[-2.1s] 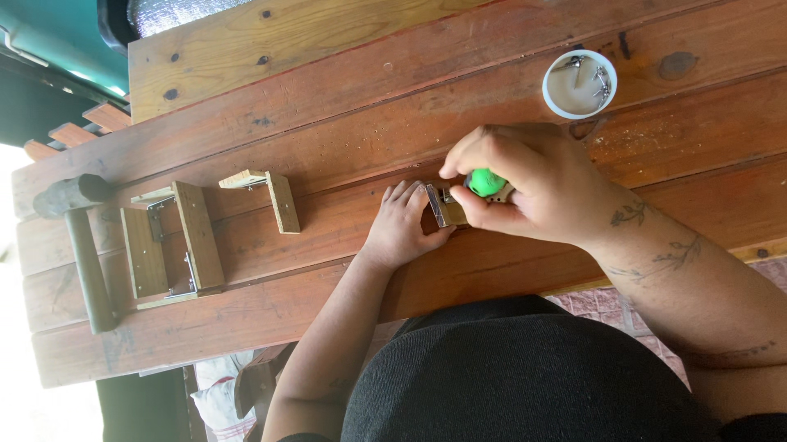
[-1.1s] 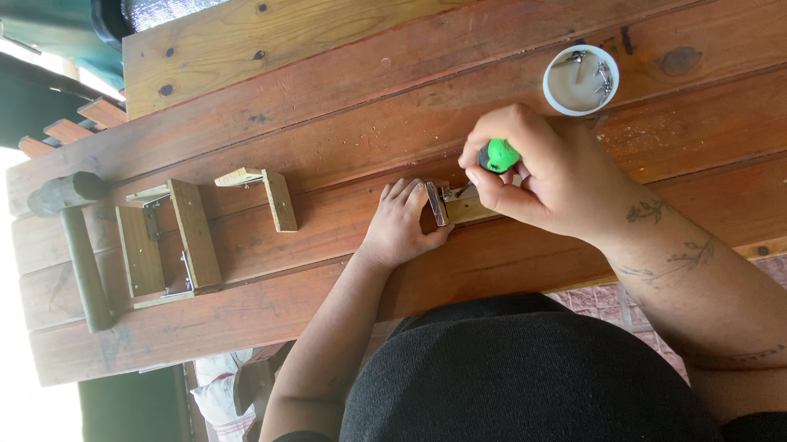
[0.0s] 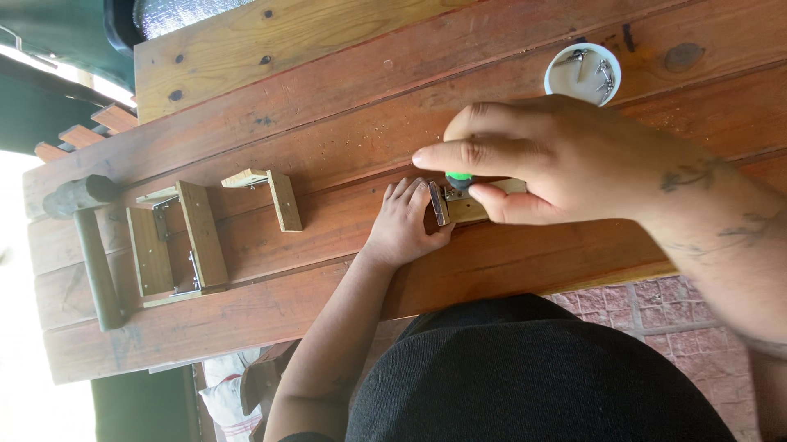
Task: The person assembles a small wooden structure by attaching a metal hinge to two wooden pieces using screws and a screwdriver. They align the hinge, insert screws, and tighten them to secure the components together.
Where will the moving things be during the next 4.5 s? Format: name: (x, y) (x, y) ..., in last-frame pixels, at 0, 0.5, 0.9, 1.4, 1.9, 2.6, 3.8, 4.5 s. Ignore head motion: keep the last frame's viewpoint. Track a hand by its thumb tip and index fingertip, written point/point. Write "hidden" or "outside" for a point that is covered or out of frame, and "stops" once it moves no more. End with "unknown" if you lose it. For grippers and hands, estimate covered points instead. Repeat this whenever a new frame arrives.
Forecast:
green and black screwdriver: (459, 180) (463, 186) (470, 184) (474, 173) (483, 288) (500, 199) (500, 177) (550, 135)
L-shaped wooden assembly with metal bracket: (462, 206) (463, 206) (463, 207) (462, 209) (439, 200) (457, 205) (461, 207) (469, 205)
right hand: (468, 186)/(422, 160) (490, 182)/(493, 183) (482, 195)/(502, 178) (459, 196)/(490, 149) (508, 241)/(444, 229) (501, 229)/(467, 186) (465, 184)/(486, 163) (544, 109)/(588, 83)

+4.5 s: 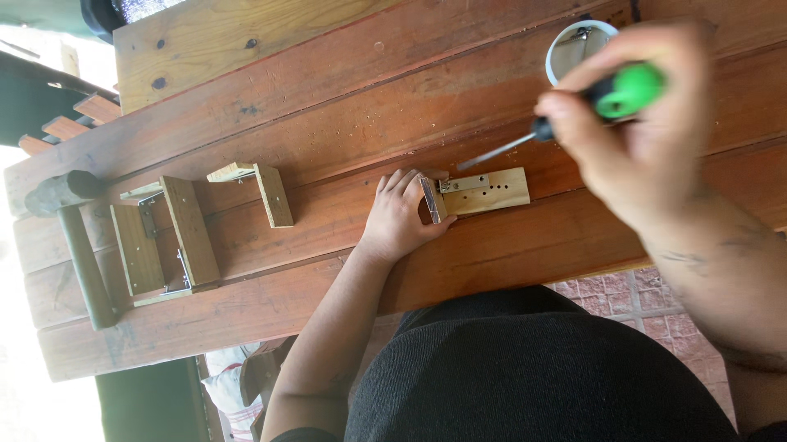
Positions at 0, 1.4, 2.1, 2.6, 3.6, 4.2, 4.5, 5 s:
green and black screwdriver: (551, 125) (580, 154) stops
L-shaped wooden assembly with metal bracket: (465, 195) (457, 183) (452, 187) (443, 189) (453, 185) stops
small metal screw: hidden hidden hidden hidden (623, 82) (476, 161) stops
left hand: (454, 216)/(440, 180) (452, 208)/(434, 171) (452, 211)/(436, 172) (446, 210)/(435, 172) (454, 213)/(416, 171) (449, 215)/(420, 175) (447, 213)/(422, 171) (445, 213)/(425, 179)
right hand: (544, 96)/(594, 66) (618, 39)/(616, 28) (638, 33)/(631, 29) (615, 39)/(623, 41) (636, 86)/(636, 70) (482, 162)/(476, 153) (477, 160)/(477, 158) (476, 161)/(475, 164)

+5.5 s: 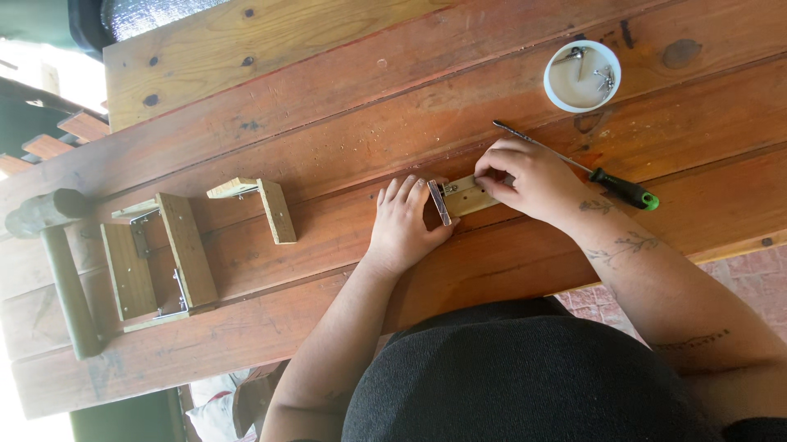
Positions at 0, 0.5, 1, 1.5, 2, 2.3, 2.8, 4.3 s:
green and black screwdriver: (583, 168) (583, 168) (583, 168) (597, 161) (586, 149) (570, 154) (560, 153) (494, 152)
right hand: (484, 177)/(481, 173) (482, 180)/(478, 172) (539, 176)/(545, 152) (627, 172)/(625, 153) (626, 134)/(608, 137) (602, 137)/(591, 140) (587, 137)/(581, 139) (504, 156)/(522, 135)

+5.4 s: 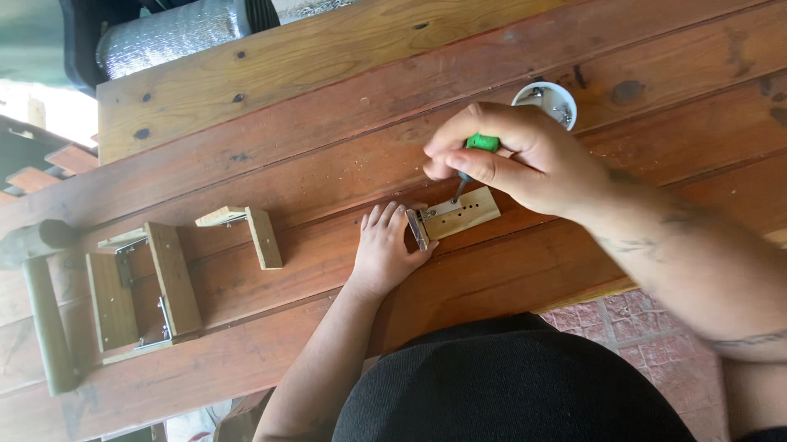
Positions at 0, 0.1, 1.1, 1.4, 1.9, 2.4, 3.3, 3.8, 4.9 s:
green and black screwdriver: (467, 172) (474, 162) (473, 187) (487, 168) (482, 190) (464, 172) (499, 174) (497, 138) (506, 151)
right hand: (449, 161)/(438, 150) (452, 156)/(443, 154) (432, 198)/(452, 173) (446, 167)/(480, 151) (498, 192)/(466, 198) (465, 185)/(448, 167) (449, 167)/(480, 167) (460, 143)/(471, 141) (530, 152)/(495, 138)

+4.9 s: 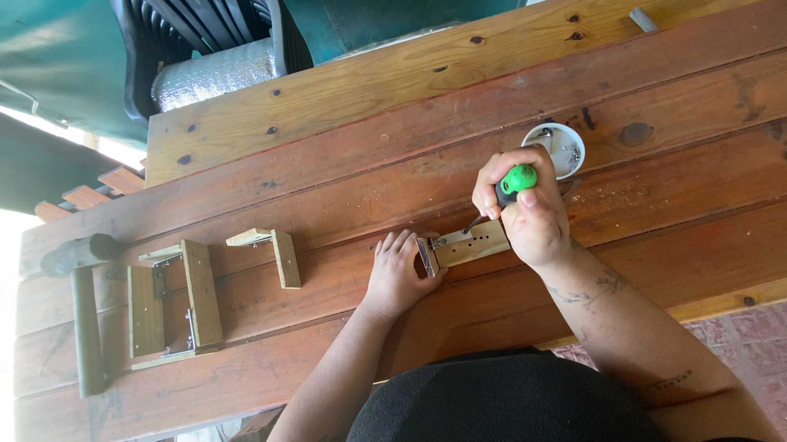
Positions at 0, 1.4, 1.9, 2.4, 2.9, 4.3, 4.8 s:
green and black screwdriver: (505, 193) (484, 254) (484, 250) (491, 215) (506, 206) (559, 169) (521, 205)
L-shaped wooden assembly with metal bracket: (457, 249) (440, 258) (445, 255) (453, 253) stops
left hand: (444, 272)/(428, 241) (439, 274)/(431, 241) (438, 275)/(431, 241) (441, 274)/(430, 240) (441, 274)/(429, 241) (447, 274)/(428, 243) (459, 278)/(431, 248)
right hand: (527, 195)/(496, 180) (489, 247)/(448, 229) (457, 266)/(456, 221) (446, 219)/(479, 195) (496, 217)/(480, 211) (586, 202)/(611, 186) (531, 244)/(535, 222)

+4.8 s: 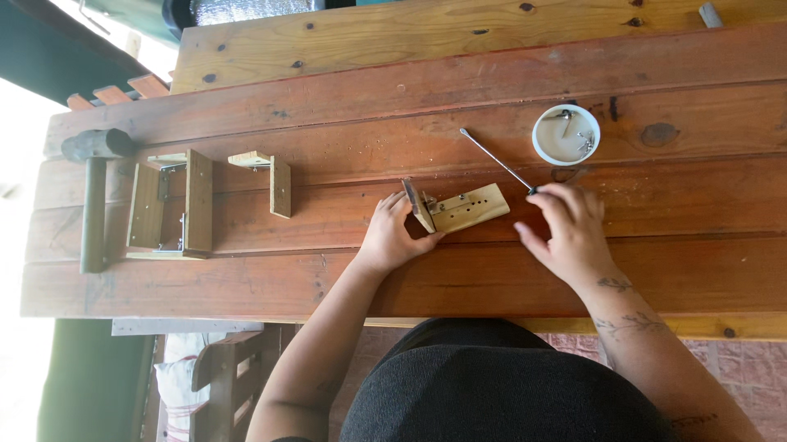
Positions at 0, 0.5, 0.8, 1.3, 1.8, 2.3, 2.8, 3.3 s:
green and black screwdriver: (526, 185) (531, 169) stops
L-shaped wooden assembly with metal bracket: (448, 212) (412, 248) (369, 286) (255, 283) (222, 241) (236, 230) stops
left hand: (443, 239)/(423, 204) (417, 248)/(393, 199) (357, 284)/(334, 238) (238, 283)/(231, 251) (205, 244)/(209, 219) (247, 251)/(221, 216) (243, 244)/(216, 211) (245, 248)/(208, 214)
right hand: (521, 220)/(529, 199) (474, 244)/(467, 239) (427, 273)/(416, 270) (313, 274)/(304, 270) (280, 243)/(276, 239) (282, 235)/(280, 226) (278, 230)/(271, 221) (287, 229)/(278, 218)

